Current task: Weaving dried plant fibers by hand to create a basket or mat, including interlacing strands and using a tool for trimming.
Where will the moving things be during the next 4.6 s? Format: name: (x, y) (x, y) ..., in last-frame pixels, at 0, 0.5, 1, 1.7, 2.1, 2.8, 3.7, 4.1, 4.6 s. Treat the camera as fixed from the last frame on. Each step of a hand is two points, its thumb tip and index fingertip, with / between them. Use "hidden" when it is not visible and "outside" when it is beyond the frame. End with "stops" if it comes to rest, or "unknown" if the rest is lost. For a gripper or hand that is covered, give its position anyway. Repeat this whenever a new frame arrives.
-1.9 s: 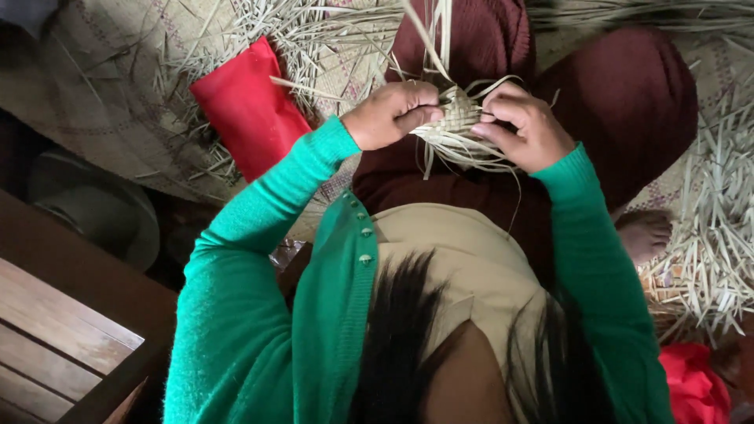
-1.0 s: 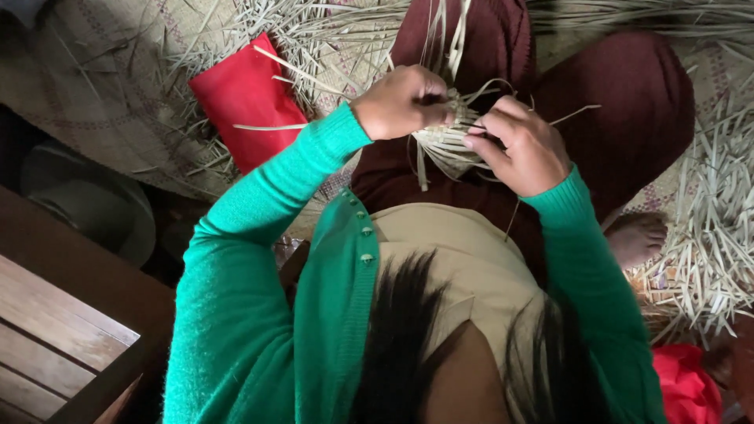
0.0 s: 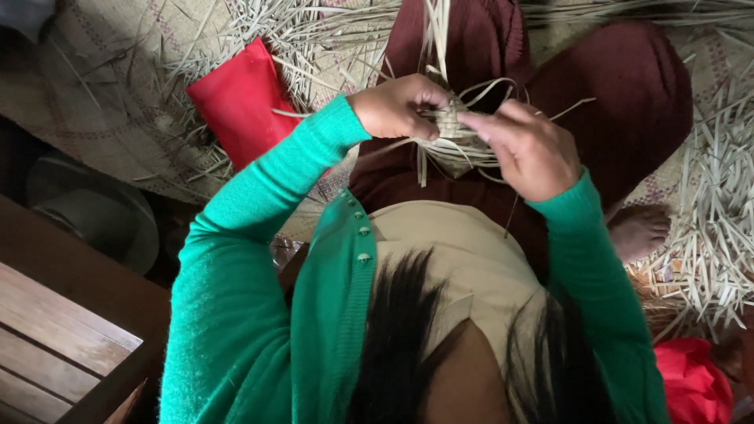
partly woven straw basket with loose strands: (451, 127) (455, 123) (453, 124) (454, 126) (457, 130) (453, 120) (469, 143) stops
thin dark metal weaving awl: (526, 144) (574, 169) (559, 181) hidden hidden hidden (586, 138) stops
left hand: (432, 138)/(439, 133) (437, 134)/(443, 124) (436, 135)/(451, 121) (437, 136)/(448, 126) (447, 120)/(449, 123) (447, 159)/(459, 166) (449, 120)/(455, 121) (451, 128)/(480, 110) (460, 124)/(471, 120)
right hand: (495, 133)/(465, 112) (495, 150)/(466, 127) (480, 149)/(466, 123) (485, 148)/(462, 134) (478, 140)/(463, 129) (473, 131)/(465, 138) outside outside outside

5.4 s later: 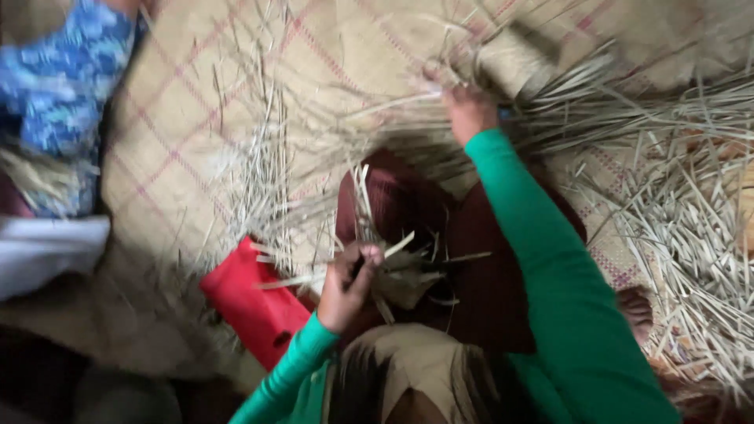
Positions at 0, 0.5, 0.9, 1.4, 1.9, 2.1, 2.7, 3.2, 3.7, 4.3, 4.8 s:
partly woven straw basket with loose strands: (403, 279) (403, 279) (403, 279) (403, 279) (387, 259) (388, 264) (388, 258) stops
knife with blue handle: (490, 111) (381, 245) (373, 255) (405, 154) (379, 159) stops
thin dark metal weaving awl: (394, 277) (394, 277) (394, 277) (394, 277) (379, 273) (374, 272) (360, 268) hidden hidden hidden hidden
left hand: (380, 259)/(379, 259) (389, 252)/(389, 248) (387, 252)/(386, 248) (351, 246)/(355, 242) (346, 268)/(348, 262) (363, 278)/(363, 271) (369, 269)/(366, 264) (373, 270)/(369, 267) (372, 263)/(370, 259) (377, 260)/(377, 257) (373, 260)/(369, 248)
right hand: (456, 102)/(449, 93) (430, 239)/(432, 229) (421, 238)/(447, 241) (422, 150)/(447, 158) (412, 260)/(413, 251) (411, 263)/(408, 260) (402, 263)/(401, 260) (412, 265)/(401, 261) (415, 272)/(398, 265) stops

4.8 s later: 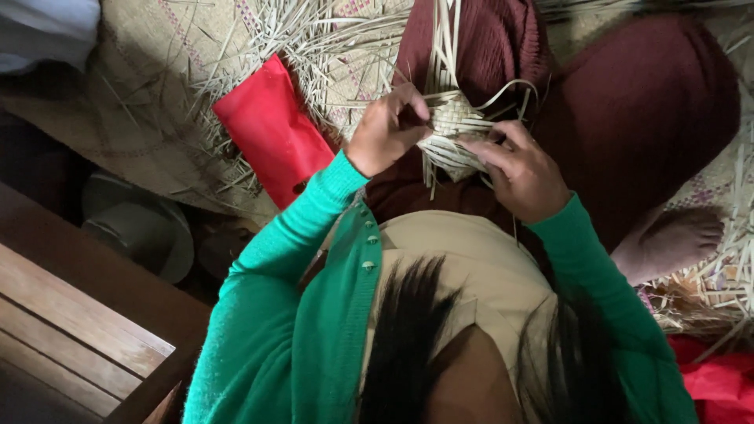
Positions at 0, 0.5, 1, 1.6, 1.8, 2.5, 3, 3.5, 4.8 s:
partly woven straw basket with loose strands: (454, 131) (438, 150) (428, 100) (433, 101) (432, 96) (440, 106) (458, 159) (463, 142) (443, 125)
thin dark metal weaving awl: hidden (465, 146) (472, 116) (465, 112) (468, 113) (528, 88) (571, 69) hidden (608, 144)
left hand: (429, 131)/(429, 114) (443, 142)/(438, 119) (441, 111)/(433, 101) (448, 118)/(443, 108) (453, 114)/(446, 103) (426, 108)/(425, 113) (457, 132)/(426, 143) (452, 135)/(433, 142) (446, 135)/(433, 144)
right hand: (481, 153)/(461, 142) (453, 150)/(461, 146) (464, 115)/(470, 105) (453, 112)/(467, 111) (452, 108)/(465, 109) (545, 75)/(557, 83) (561, 67)/(577, 63) (554, 63)/(564, 55) (496, 138)/(472, 135)

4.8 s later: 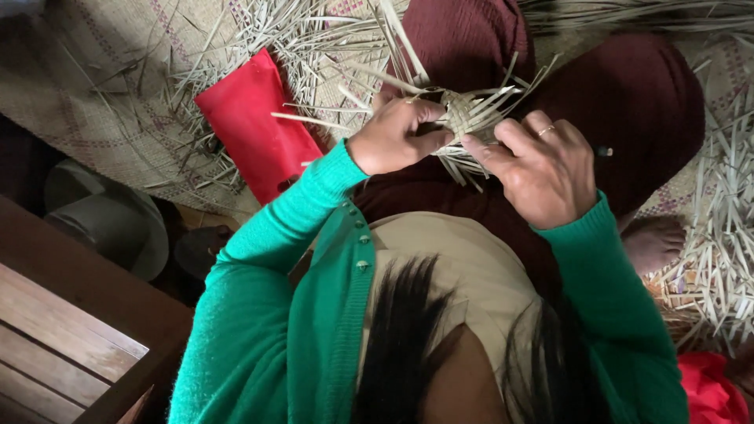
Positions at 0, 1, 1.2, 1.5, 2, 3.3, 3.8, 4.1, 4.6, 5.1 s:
partly woven straw basket with loose strands: (464, 124) (459, 134) (456, 144) (450, 146) (454, 147) (468, 172) (454, 169) (464, 171) (478, 140) (482, 150)
knife with blue handle: hidden hidden hidden hidden hidden outside outside outside (510, 94) (522, 107)
thin dark metal weaving awl: (602, 152) (571, 172) hidden hidden hidden hidden hidden hidden hidden hidden
left hand: (448, 137)/(434, 145) (449, 131)/(429, 138) (453, 135)/(435, 144) (449, 139)/(427, 147) (452, 139)/(431, 147) (441, 166)/(452, 157) (440, 152)/(450, 149) (436, 161)/(448, 147) (467, 114)/(480, 111) (486, 126)/(492, 125)
right hand: (495, 142)/(470, 138) (472, 142)/(470, 145) (482, 144)/(461, 146) (472, 146)/(467, 155) (470, 147)/(459, 148) outside outside outside (508, 113)/(525, 99) (512, 120)/(530, 126)

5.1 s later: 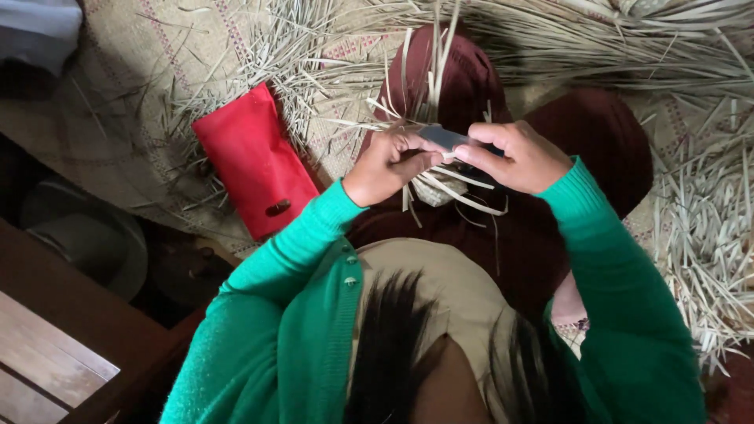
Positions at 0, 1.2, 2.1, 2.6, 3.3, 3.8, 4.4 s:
partly woven straw basket with loose strands: (437, 180) (429, 165) (424, 163) (424, 164) (423, 165) (418, 154) (420, 123)
knife with blue handle: (459, 143) hidden hidden hidden hidden hidden (510, 17)
thin dark metal weaving awl: hidden hidden hidden (437, 185) (439, 183) (441, 164) (445, 139)
left hand: (440, 160)/(445, 159) (412, 168)/(404, 171) (403, 166)/(396, 164) (413, 157)/(404, 154) (412, 157)/(411, 154) (401, 146)/(402, 144) (412, 140)/(405, 140)
right hand: (462, 156)/(478, 162) (448, 180)/(460, 170) (449, 193)/(452, 182) (453, 192)/(452, 184) (452, 192)/(449, 183) (471, 183)/(464, 171) (428, 146)/(436, 140)

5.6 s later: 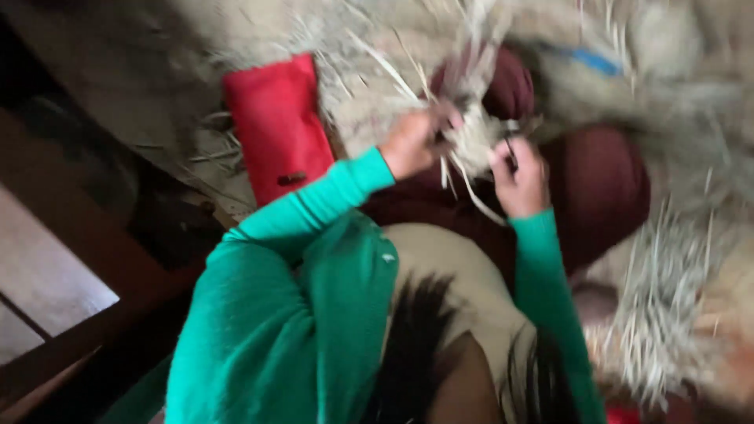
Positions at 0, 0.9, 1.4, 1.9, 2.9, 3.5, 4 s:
partly woven straw basket with loose strands: (474, 137) (471, 138) (475, 127) (521, 117) (497, 3) stops
left hand: (457, 149)/(459, 126) (459, 134)/(460, 134) (444, 125)/(448, 116) (483, 129)/(495, 122) (446, 132)/(448, 96) (445, 133)/(447, 94) (431, 128)/(435, 92)
right hand: (490, 156)/(499, 159) (492, 145)/(497, 146) (555, 133)/(565, 138) (553, 131)/(561, 123) outside/(748, 379) unknown

